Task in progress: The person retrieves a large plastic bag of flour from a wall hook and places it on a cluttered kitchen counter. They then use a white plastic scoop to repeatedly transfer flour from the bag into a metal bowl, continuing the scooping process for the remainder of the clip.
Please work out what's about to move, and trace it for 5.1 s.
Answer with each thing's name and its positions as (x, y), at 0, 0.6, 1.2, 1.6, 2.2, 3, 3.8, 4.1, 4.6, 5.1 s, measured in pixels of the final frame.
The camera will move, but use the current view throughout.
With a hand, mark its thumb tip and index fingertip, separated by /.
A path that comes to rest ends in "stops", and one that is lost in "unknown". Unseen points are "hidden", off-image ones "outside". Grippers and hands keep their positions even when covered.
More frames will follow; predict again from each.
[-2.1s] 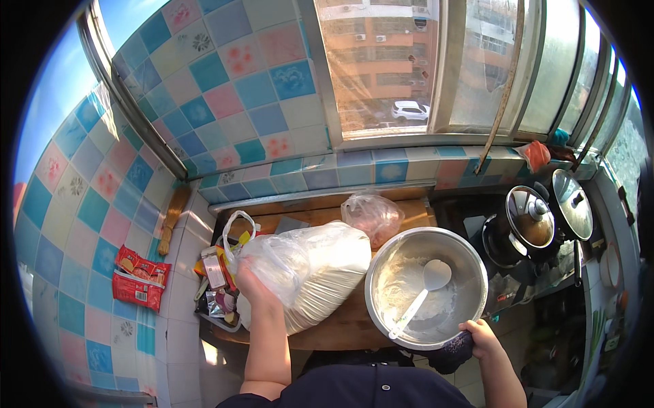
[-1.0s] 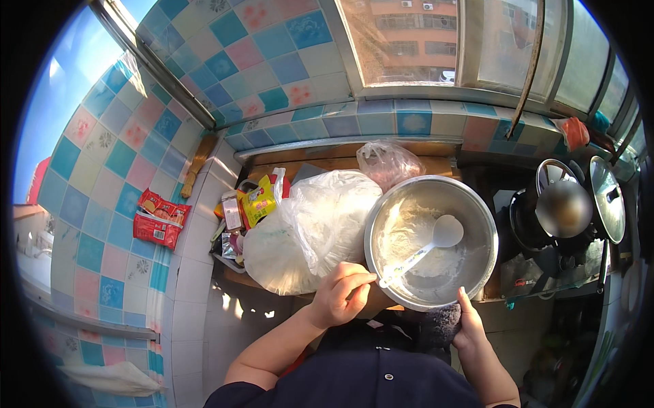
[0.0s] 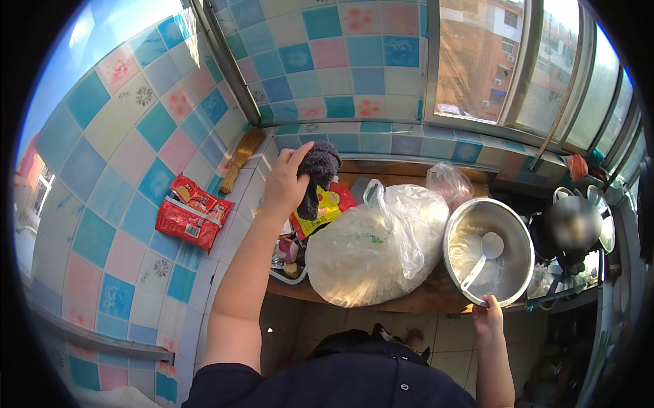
dark gray cloth: (318, 171) (311, 193) stops
left hand: (304, 175)/(310, 144) (413, 204)/(415, 196) (401, 195)/(400, 180) (401, 222)/(398, 216) (388, 232)/(389, 226) (388, 234)/(385, 229) (388, 229)/(382, 225) (400, 230)/(394, 232) (393, 229)/(389, 230) (381, 224)/(379, 221)
right hand: (485, 297)/(485, 295) (495, 304)/(491, 301) (522, 300)/(539, 289) (417, 277)/(411, 267) (409, 228)/(408, 227) (410, 209)/(407, 213) (408, 205)/(405, 209) (396, 203)/(395, 206) (392, 196)/(390, 195) (391, 232)/(397, 224)

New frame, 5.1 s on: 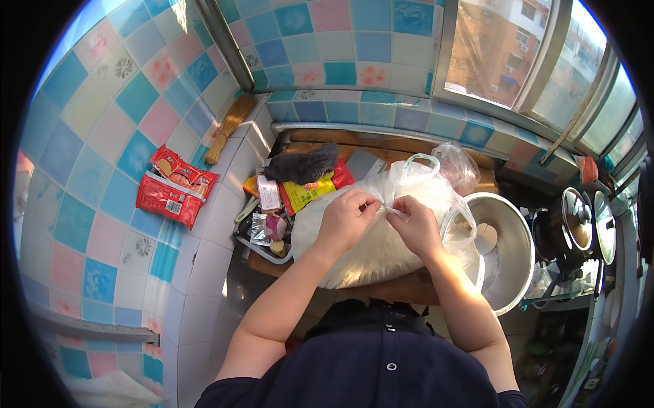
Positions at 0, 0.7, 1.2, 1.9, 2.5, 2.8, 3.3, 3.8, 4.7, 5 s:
left hand: (377, 206)/(375, 202) (375, 189)/(363, 192) (378, 211)/(378, 205) (375, 210)/(375, 206) (367, 205)/(366, 198) (377, 216)/(377, 211) (376, 218)/(377, 211) (374, 210)/(376, 197) (367, 201)/(368, 214) (367, 198)/(366, 214)

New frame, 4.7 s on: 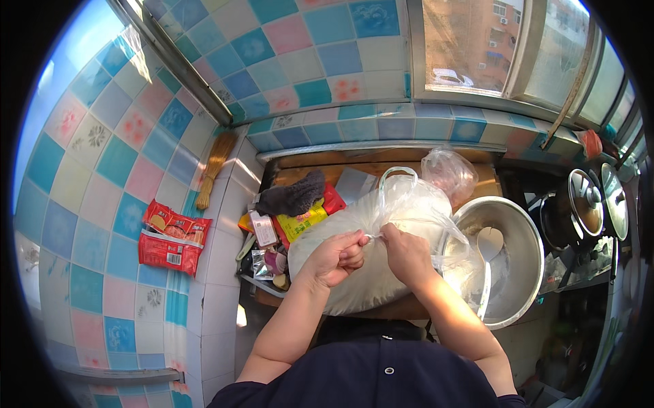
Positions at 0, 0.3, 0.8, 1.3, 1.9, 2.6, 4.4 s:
left hand: (358, 230)/(362, 243) (358, 226)/(359, 242) (375, 222)/(376, 229) (389, 249)/(384, 238) (392, 247)/(389, 241) (394, 241)/(389, 238) (381, 242)/(389, 248)
right hand: (389, 239)/(387, 236) (384, 244)/(387, 238) (381, 240)/(386, 232) (395, 235)/(395, 234) (396, 237)/(402, 239) (397, 220)/(397, 232) (393, 245)/(392, 240)

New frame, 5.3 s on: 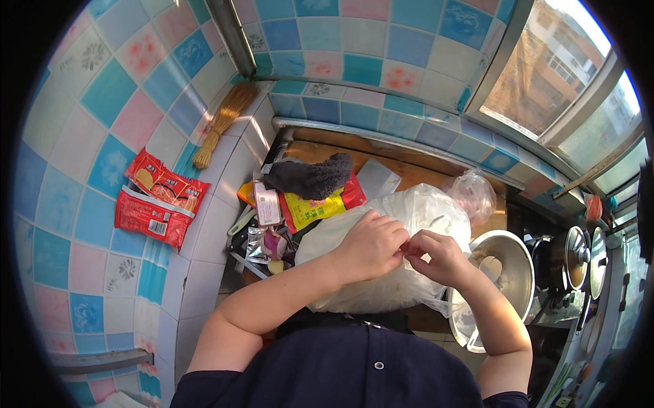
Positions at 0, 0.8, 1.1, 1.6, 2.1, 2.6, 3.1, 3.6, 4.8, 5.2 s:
left hand: (399, 254)/(399, 246) (393, 256)/(392, 247) (393, 256)/(392, 247) (393, 253)/(391, 245) (398, 257)/(394, 247) (397, 251)/(399, 239) (397, 254)/(398, 237) (390, 254)/(390, 237) (391, 252)/(389, 233) (387, 247)/(387, 237)
right hand: (411, 257)/(413, 251) (411, 255)/(408, 251) (409, 258)/(410, 253) (413, 252)/(416, 243) (406, 259)/(409, 248) (406, 255)/(413, 246) (407, 254)/(412, 244) (402, 256)/(404, 241) (400, 255)/(398, 231) (400, 257)/(402, 229)

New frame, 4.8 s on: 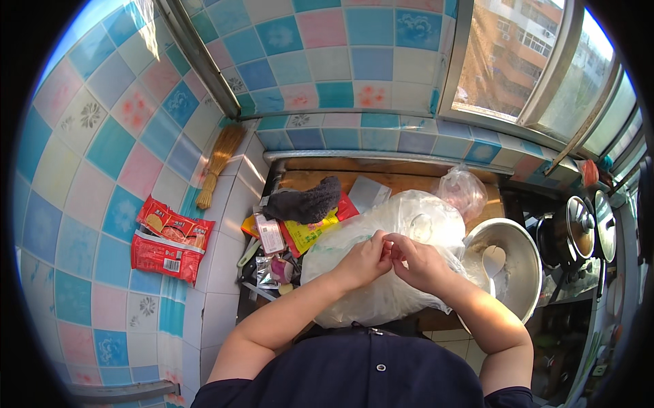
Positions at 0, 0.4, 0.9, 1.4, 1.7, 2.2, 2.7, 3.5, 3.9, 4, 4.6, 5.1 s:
left hand: (389, 259)/(384, 241) (384, 255)/(382, 245) (389, 262)/(387, 255) (390, 260)/(388, 253) (392, 259)/(386, 253) (391, 257)/(382, 253) (394, 258)/(389, 251) (394, 258)/(384, 252) (391, 261)/(385, 258) (390, 260)/(386, 256) (395, 256)/(387, 242) (393, 263)/(387, 246)

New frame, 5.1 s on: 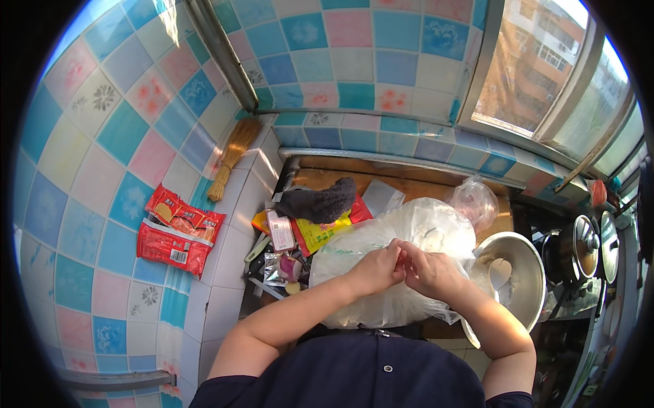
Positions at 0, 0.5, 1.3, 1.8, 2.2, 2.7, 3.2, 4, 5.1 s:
left hand: (403, 269)/(398, 252) (402, 269)/(400, 264) (400, 272)/(395, 265) (401, 267)/(399, 260) (400, 269)/(398, 261) (398, 268)/(394, 261) (399, 268)/(395, 258) (398, 270)/(396, 263) (396, 265)/(396, 256)

